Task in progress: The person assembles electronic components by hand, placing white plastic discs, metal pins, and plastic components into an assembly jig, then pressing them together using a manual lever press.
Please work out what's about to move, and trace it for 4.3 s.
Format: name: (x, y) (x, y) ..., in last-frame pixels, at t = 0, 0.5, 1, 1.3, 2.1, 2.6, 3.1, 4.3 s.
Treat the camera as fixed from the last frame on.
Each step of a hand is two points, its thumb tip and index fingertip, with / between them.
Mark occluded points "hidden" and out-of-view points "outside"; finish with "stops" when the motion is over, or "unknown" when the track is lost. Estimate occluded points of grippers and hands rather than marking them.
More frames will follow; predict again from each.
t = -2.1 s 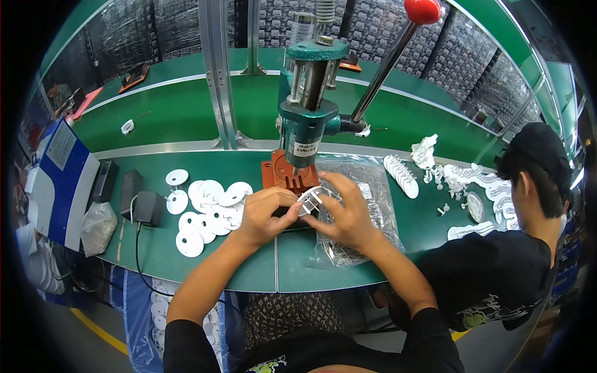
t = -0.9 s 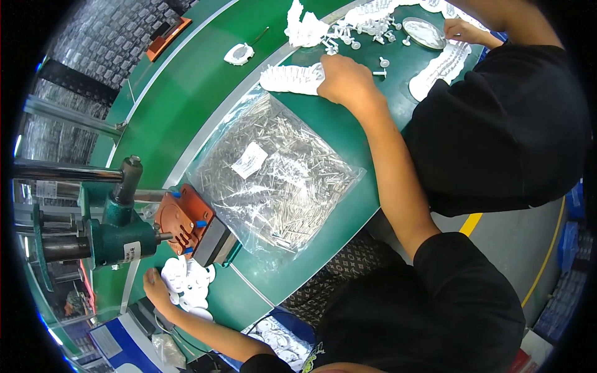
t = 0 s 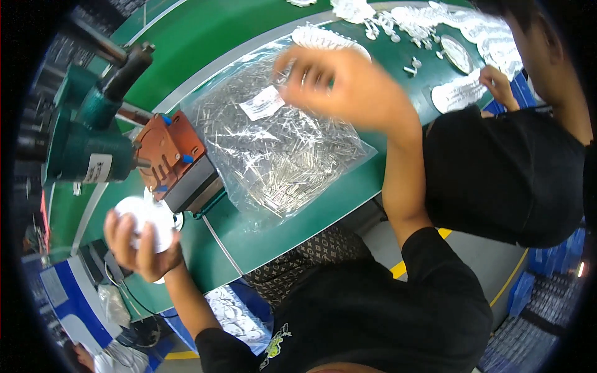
white plastic disc: (145, 224) (212, 179) (208, 181) (201, 182) (192, 162) (206, 166) (207, 162) (164, 148)
thin metal pins: hidden hidden hidden (262, 196) (235, 145) (215, 172) (206, 186) hidden
left hand: (171, 227)/(140, 220) (230, 194)/(205, 174) (234, 194)/(162, 166) (223, 196)/(198, 182) (210, 185)/(191, 163) (223, 189)/(197, 167) (223, 183)/(202, 163) (187, 168)/(152, 148)
right hand: (297, 109)/(294, 85) (280, 196)/(268, 180) (278, 191)/(273, 183) (277, 189)/(275, 182) (236, 118)/(234, 127) (226, 168)/(219, 155) (227, 189)/(215, 183) (227, 175)/(219, 171)

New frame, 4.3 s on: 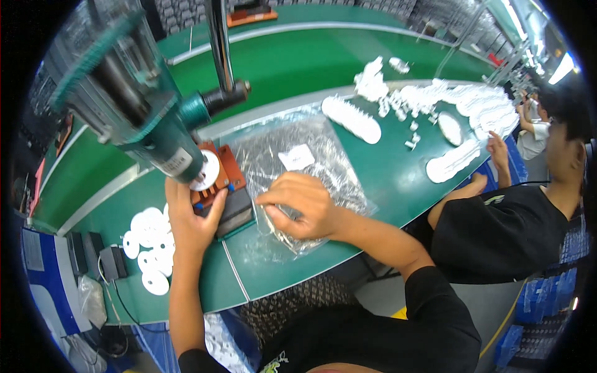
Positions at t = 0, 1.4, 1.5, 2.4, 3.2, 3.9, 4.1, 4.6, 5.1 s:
white plastic disc: (204, 170) (205, 161) (209, 159) (276, 181) (376, 129) stops
white plastic disc: hidden hidden hidden hidden (163, 202) (148, 173) (154, 179) (197, 214) (211, 210)
left hand: (221, 194)/(195, 166) (203, 181)/(190, 160) (207, 180)/(193, 158) (218, 250)/(216, 217) (163, 195)/(160, 193) (141, 181)/(142, 167) (151, 186)/(149, 171) (216, 227)/(198, 214) (229, 225)/(214, 217)
right hand: (269, 205)/(265, 200) (255, 71)/outside (283, 118)/(310, 70) (269, 189)/(285, 172) (365, 136)/(380, 119) (347, 125)/(355, 111) (296, 225)/(292, 224) (286, 226)/(294, 219) (291, 229)/(296, 225)

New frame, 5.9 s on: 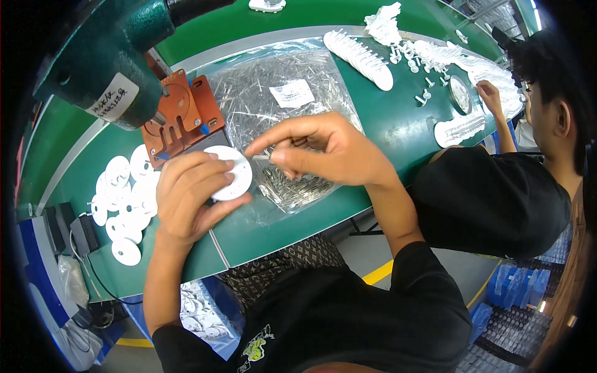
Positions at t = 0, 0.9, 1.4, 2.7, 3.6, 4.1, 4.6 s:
white plastic disc: (226, 173) (238, 165) (170, 155) (175, 107) (177, 107) (175, 161) (407, 52)
thin metal pins: (262, 158) (256, 183) hidden hidden hidden hidden hidden
left hand: (244, 195)/(227, 178) (246, 193)/(246, 180) (195, 169)/(180, 155) (201, 127)/(181, 106) (189, 130)/(167, 103) (174, 180)/(173, 141) (127, 162)/(116, 142)
right hand: (277, 167)/(252, 144) (260, 201)/(258, 174) (261, 176)/(259, 152) (267, 37)/outside unknown

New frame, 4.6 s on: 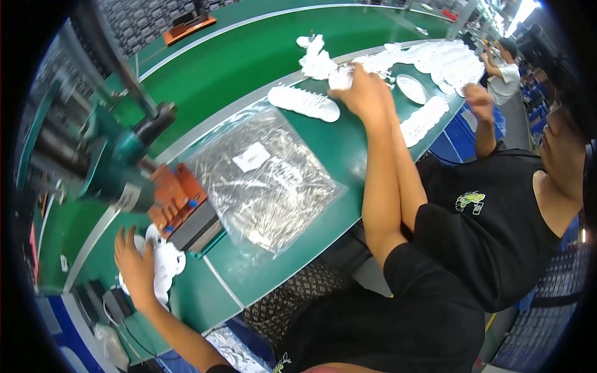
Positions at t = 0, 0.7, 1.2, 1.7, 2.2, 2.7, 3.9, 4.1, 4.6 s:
white plastic disc: (341, 78) (333, 109) (338, 114) stops
white plastic disc: (138, 246) (123, 237) (136, 230) (131, 227) (116, 242) (175, 243) (228, 230) stops
thin metal pins: hidden hidden hidden hidden (271, 202) (240, 152) (225, 207) (222, 209) (221, 211)
left hand: (143, 239)/(130, 224) (127, 233)/(119, 221) (139, 218)/(136, 213) (141, 219)/(125, 213) (120, 237)/(98, 235) (172, 244)/(156, 237) (230, 235)/(201, 206) (228, 235)/(200, 206) (224, 234)/(199, 206)
right hand: (332, 92)/(350, 67) (329, 117)/(340, 96) (275, 224)/(278, 216) (262, 225)/(267, 216) (278, 199)/(280, 195) (251, 149)/(250, 147) (232, 206)/(231, 196) (232, 210)/(228, 200) (233, 212)/(230, 204)

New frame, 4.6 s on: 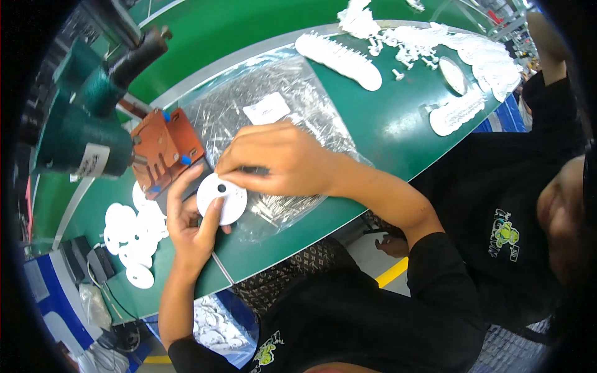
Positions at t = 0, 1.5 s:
white plastic disc: (222, 198) (202, 198)
left hand: (218, 200)/(193, 164) (209, 215)/(197, 185)
right hand: (232, 177)/(230, 168) (220, 218)/(208, 212)

